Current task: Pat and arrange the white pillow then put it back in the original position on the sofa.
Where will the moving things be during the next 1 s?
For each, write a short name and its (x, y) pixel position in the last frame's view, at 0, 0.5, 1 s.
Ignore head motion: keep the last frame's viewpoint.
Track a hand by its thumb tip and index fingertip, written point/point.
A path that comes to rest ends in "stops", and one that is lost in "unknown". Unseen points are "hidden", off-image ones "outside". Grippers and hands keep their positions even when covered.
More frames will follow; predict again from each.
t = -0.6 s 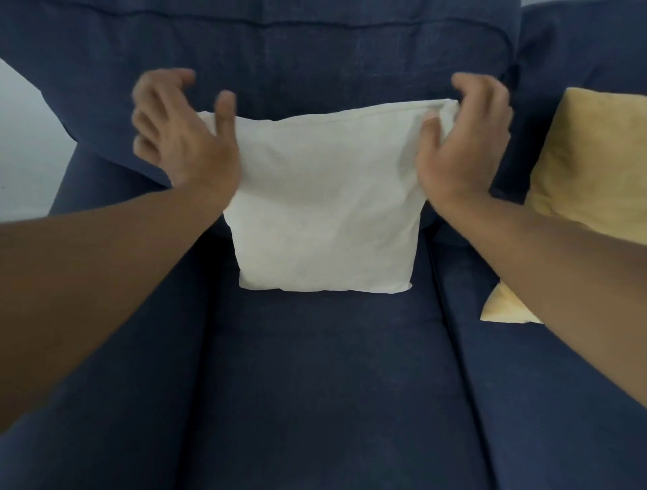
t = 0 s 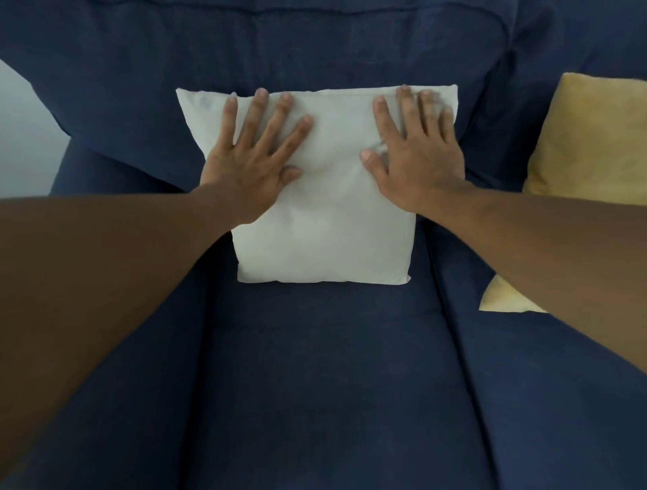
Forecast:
left hand: (300, 166)/(303, 111) (313, 220)/(318, 166) (244, 221)/(216, 160)
right hand: (368, 150)/(387, 98) (351, 217)/(350, 164) (427, 204)/(446, 155)

